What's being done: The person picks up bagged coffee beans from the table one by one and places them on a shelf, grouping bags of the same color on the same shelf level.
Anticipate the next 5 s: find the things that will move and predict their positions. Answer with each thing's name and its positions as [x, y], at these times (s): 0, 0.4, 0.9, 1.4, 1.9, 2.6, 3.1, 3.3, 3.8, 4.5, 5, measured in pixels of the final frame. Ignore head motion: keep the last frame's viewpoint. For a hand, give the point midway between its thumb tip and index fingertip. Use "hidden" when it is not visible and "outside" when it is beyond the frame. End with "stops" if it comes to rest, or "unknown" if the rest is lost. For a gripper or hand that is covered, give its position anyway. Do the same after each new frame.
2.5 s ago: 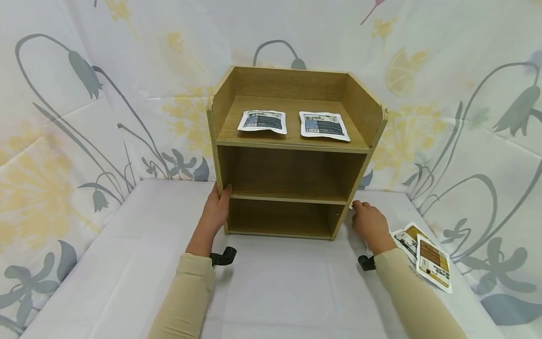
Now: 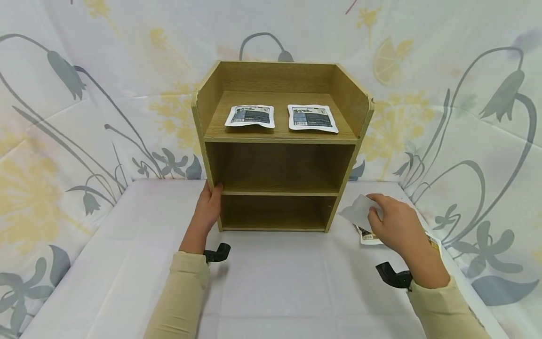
white and brown coffee bag: [358, 212] [348, 212] [328, 207] [306, 201] [283, 194] [263, 189] [259, 188] [258, 186] [255, 176] [249, 169] [249, 168]
right hand: [371, 202] [361, 201] [340, 197] [317, 194] [298, 192] [273, 191] [261, 192] [258, 193] [250, 186] [243, 176] [242, 176]

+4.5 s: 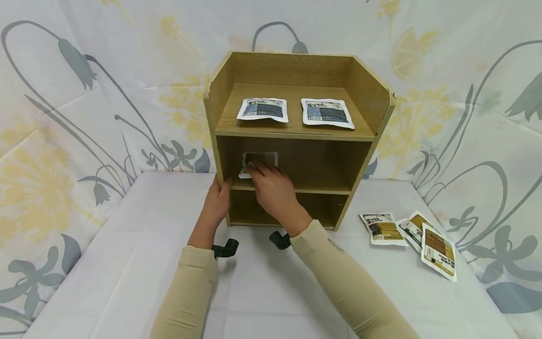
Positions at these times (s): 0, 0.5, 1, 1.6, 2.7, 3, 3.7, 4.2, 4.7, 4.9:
right hand: [253, 172] [252, 172] [260, 178] [280, 186] [320, 206] [329, 210] [351, 218] [360, 222] [372, 228] [375, 231]

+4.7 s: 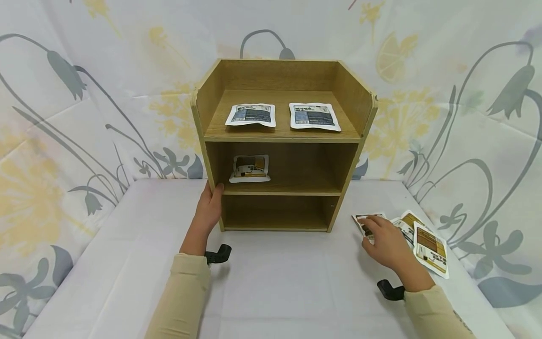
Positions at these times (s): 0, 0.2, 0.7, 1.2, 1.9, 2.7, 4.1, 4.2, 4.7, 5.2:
white and brown coffee bag: [373, 226] [372, 227] [372, 228] [370, 227] [366, 223] [365, 223] [344, 220] [341, 219] [326, 213] [313, 204]
right hand: [363, 228] [367, 231] [372, 236] [370, 234] [371, 226] [374, 218] [361, 213] [359, 213] [348, 206] [337, 198]

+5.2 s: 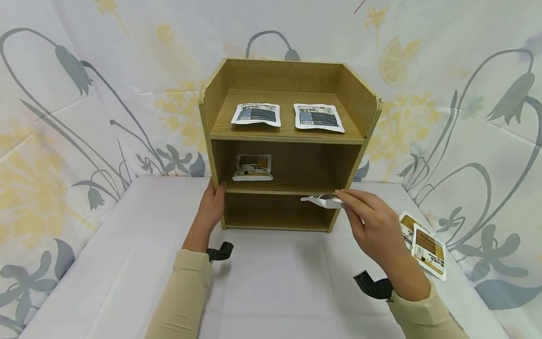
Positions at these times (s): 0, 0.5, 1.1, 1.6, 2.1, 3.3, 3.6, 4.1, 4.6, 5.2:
white and brown coffee bag: [324, 201] [317, 194] [313, 189] [310, 185] [309, 180] [308, 172] stops
right hand: [340, 198] [334, 193] [323, 192] [315, 193] [312, 188] [309, 179] [309, 180] [313, 183] [320, 190] [335, 199]

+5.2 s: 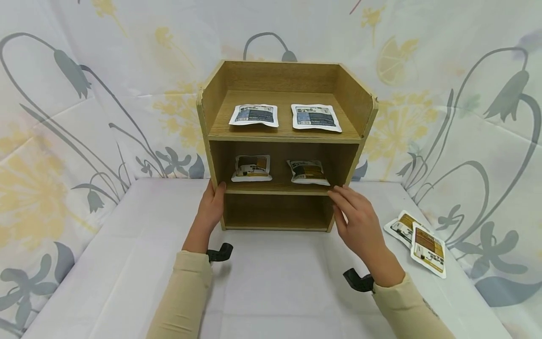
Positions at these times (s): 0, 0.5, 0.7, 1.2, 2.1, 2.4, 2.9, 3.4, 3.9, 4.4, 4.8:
white and brown coffee bag: [428, 250] [428, 250] [428, 250] [428, 250] [428, 250] [428, 250] [428, 250] [428, 243] [426, 244] [422, 243] [419, 242]
right hand: [334, 198] [347, 206] [353, 209] [367, 218] [385, 232] [389, 236] [401, 242] [409, 245] [414, 245] stops

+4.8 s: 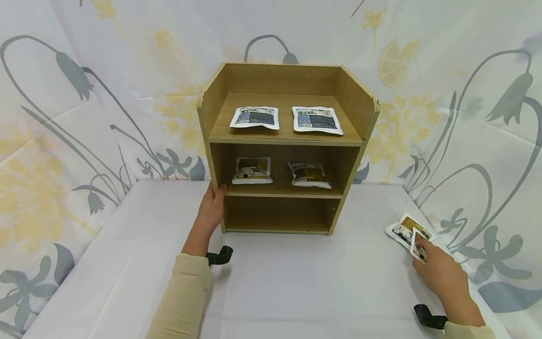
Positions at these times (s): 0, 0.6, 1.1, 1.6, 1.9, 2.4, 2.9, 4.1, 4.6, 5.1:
white and brown coffee bag: [421, 246] [417, 245] [402, 241] [390, 243] [379, 240] [357, 234] [344, 232] [300, 226] [283, 224] [272, 223]
right hand: [418, 250] [414, 245] [414, 240] [403, 235] [390, 232] [367, 226] [353, 224] [310, 221] [295, 219] [283, 217]

